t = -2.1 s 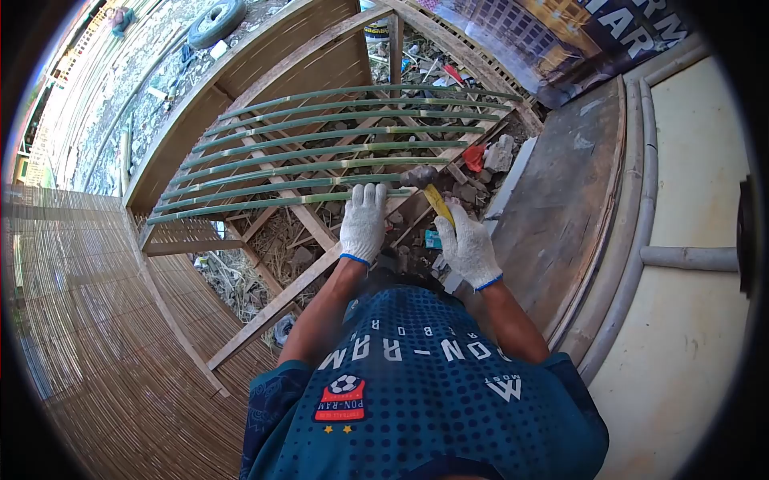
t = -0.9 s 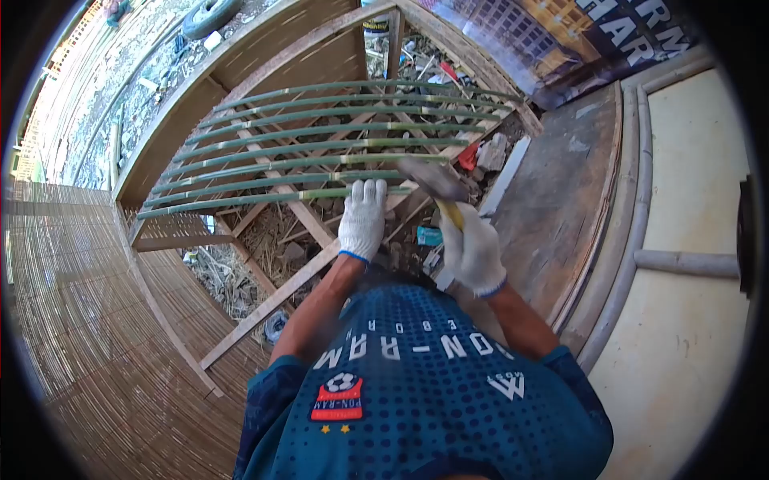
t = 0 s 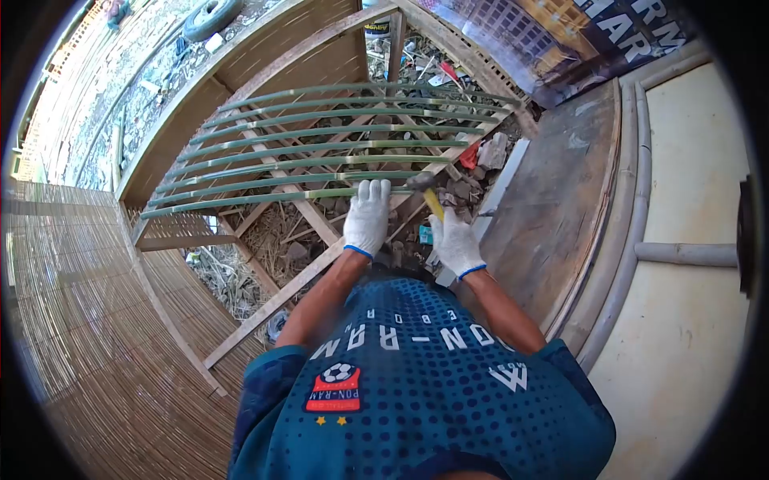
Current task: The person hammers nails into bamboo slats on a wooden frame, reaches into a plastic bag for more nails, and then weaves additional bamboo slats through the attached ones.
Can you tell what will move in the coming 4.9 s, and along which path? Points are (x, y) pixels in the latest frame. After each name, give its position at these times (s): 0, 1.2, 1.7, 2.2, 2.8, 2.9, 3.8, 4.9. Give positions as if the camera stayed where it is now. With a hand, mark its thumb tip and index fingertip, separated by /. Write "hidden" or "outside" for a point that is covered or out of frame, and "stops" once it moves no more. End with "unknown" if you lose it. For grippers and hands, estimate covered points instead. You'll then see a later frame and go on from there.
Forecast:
hammer with yellow handle: (431, 199) (430, 196) hidden hidden (428, 268) (423, 275) (366, 290) (398, 266)
left hand: (381, 209)/(383, 187) (385, 207)/(384, 178) (387, 209)/(400, 184) (390, 213)/(400, 186) (331, 215)/(329, 200) (263, 212)/(258, 201) (141, 208)/(142, 211) (282, 188)/(294, 201)
right hand: (434, 224)/(443, 224) (433, 215)/(444, 217) (443, 288)/(452, 294) (438, 287)/(446, 300) (423, 272)/(432, 284) (422, 279)/(431, 289) (357, 293)/(373, 304) (393, 272)/(398, 284)

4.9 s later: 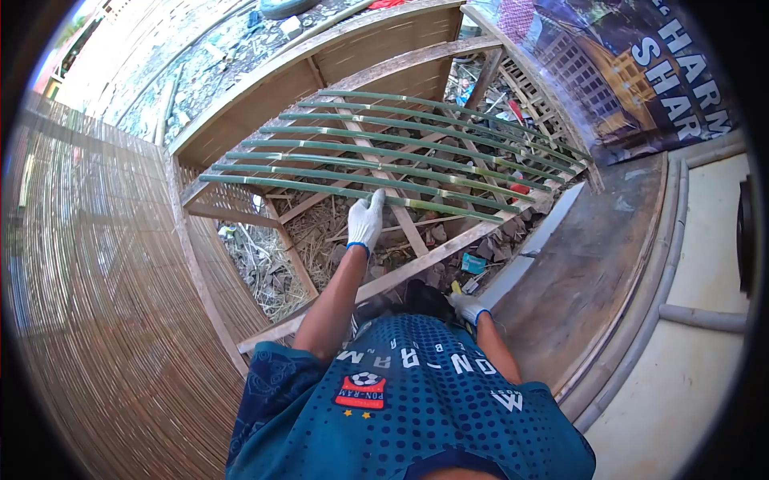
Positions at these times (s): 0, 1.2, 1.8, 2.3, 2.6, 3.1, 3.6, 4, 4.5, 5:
hammer with yellow handle: (455, 288) (436, 312) (436, 314) (453, 291) hidden hidden hidden (459, 260) hidden hidden
long green bamboo slat: hidden hidden hidden hidden hidden hidden hidden (342, 76) (359, 232) (337, 305)
left hand: (380, 191)/(384, 206) (411, 221)/(402, 225) (376, 182)/(376, 172) (397, 92)/(396, 87) (372, 127)/(366, 126) (375, 125)/(367, 126) (413, 79)/(409, 76) (207, 118)/(198, 150) (275, 400)/(284, 423) (268, 420)/(276, 428)
right hand: (450, 292)/(451, 305) (429, 313)/(426, 330) (432, 323)/(435, 328) (455, 295)/(455, 297) (457, 284)/(458, 280) (437, 315)/(433, 318) (468, 284)/(464, 285) (480, 277)/(477, 280) (451, 130)/(424, 139) (381, 226)/(378, 238)

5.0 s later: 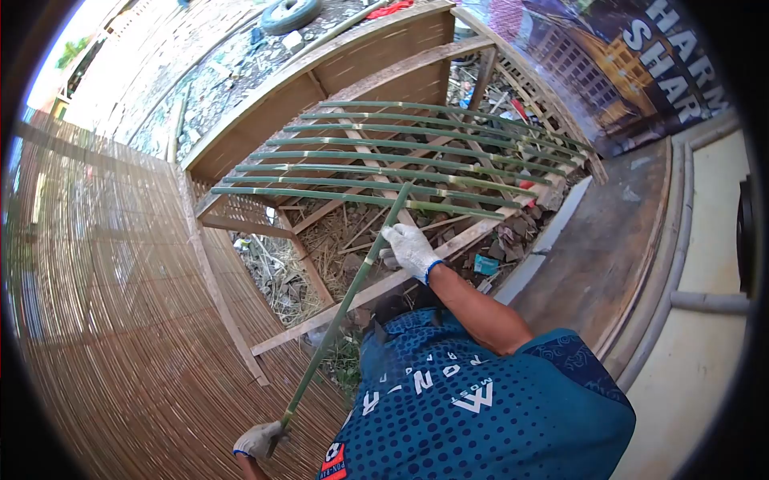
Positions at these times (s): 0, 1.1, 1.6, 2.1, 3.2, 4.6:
long green bamboo slat: (345, 306) (354, 313) (363, 290) (369, 286) (380, 288) (393, 248)
left hand: (280, 420)/(287, 429) (306, 397)/(318, 402) (321, 361)/(323, 360) (329, 357)/(333, 357) (349, 360)/(354, 362) (357, 339)/(362, 345)
right hand: (384, 227)/(382, 239) (395, 226)/(389, 237) (426, 189)/(428, 187) (423, 183)/(423, 184) (410, 177)/(422, 191) (428, 166)/(442, 178)

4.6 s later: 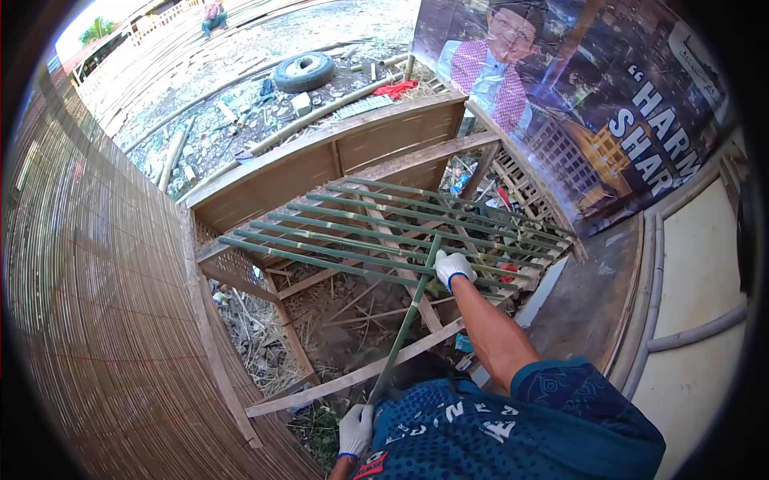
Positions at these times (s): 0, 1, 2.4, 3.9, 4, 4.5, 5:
long green bamboo slat: (406, 324) (397, 337) (399, 322) (397, 315) (396, 316) (402, 310) (399, 310)
left hand: (369, 406)/(370, 413) (360, 423)/(362, 428) (365, 403)/(367, 413) (358, 388)/(361, 395) (359, 389)/(359, 397) (365, 388)/(364, 392) (366, 384)/(365, 390)
right hand: (442, 251)/(450, 262) (448, 251)/(449, 247) (455, 242)/(456, 231) (455, 241)/(455, 232) (455, 241)/(456, 234) (472, 227)/(471, 219) (464, 223)/(461, 221)

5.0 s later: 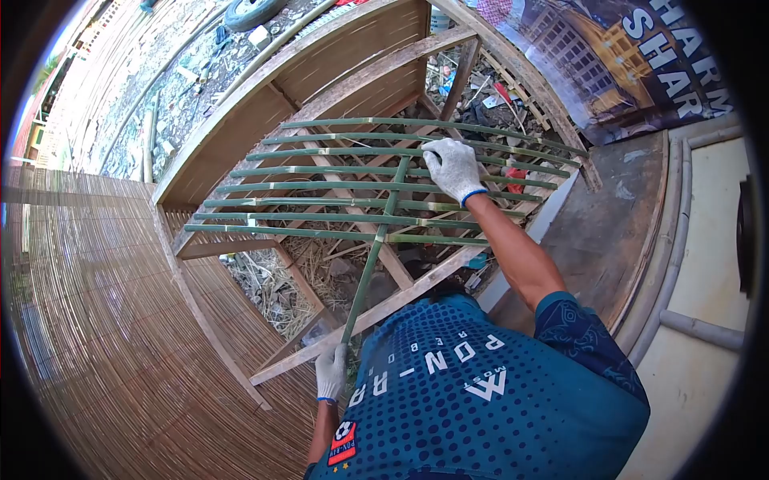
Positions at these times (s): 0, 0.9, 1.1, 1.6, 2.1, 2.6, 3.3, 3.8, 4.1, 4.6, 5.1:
long green bamboo slat: (371, 259) (376, 254) (378, 249) (380, 240) (383, 230) (383, 231) (384, 228) (391, 212) (388, 212) (388, 217) (398, 194)
left hand: (342, 346)/(345, 350) (347, 306)/(342, 302) (359, 241)/(355, 232) (402, 144)/(401, 152) (405, 143)/(403, 152) (404, 140)/(403, 150) (356, 284)/(356, 289) (374, 257)/(379, 268) (367, 255)/(370, 265) (369, 260)/(367, 272) (365, 283)/(361, 293)
right hand: (428, 153)/(426, 150) (411, 145)/(413, 151) (413, 144)/(414, 151) (415, 147)/(415, 155) (416, 132)/(426, 125) (420, 129)/(426, 126) (423, 131)/(426, 125) (423, 130)/(425, 123) (422, 117)/(426, 119) (415, 112)/(422, 121) (423, 95)/(428, 113)

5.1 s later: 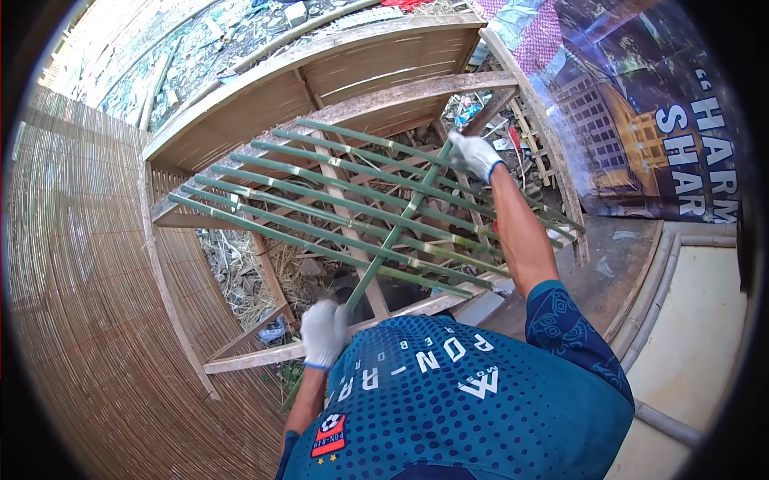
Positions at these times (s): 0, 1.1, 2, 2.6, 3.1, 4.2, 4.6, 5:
long green bamboo slat: (398, 228) (419, 201) (427, 192) (420, 208) (401, 243) (396, 255) stops
left hand: (344, 308)/(338, 315) (351, 325)/(343, 327) (375, 295)/(366, 303) (353, 325)/(351, 326) (347, 350)/(345, 332) (337, 348)/(335, 328) (340, 357)/(334, 336) (339, 345)/(338, 340)
right hand: (449, 134)/(449, 152) (477, 93)/(476, 93) (470, 99)/(467, 99) (468, 185)/(485, 161) (419, 230)/(454, 208) (370, 297)/(406, 282) (386, 304)/(423, 295) (356, 317)/(395, 301)

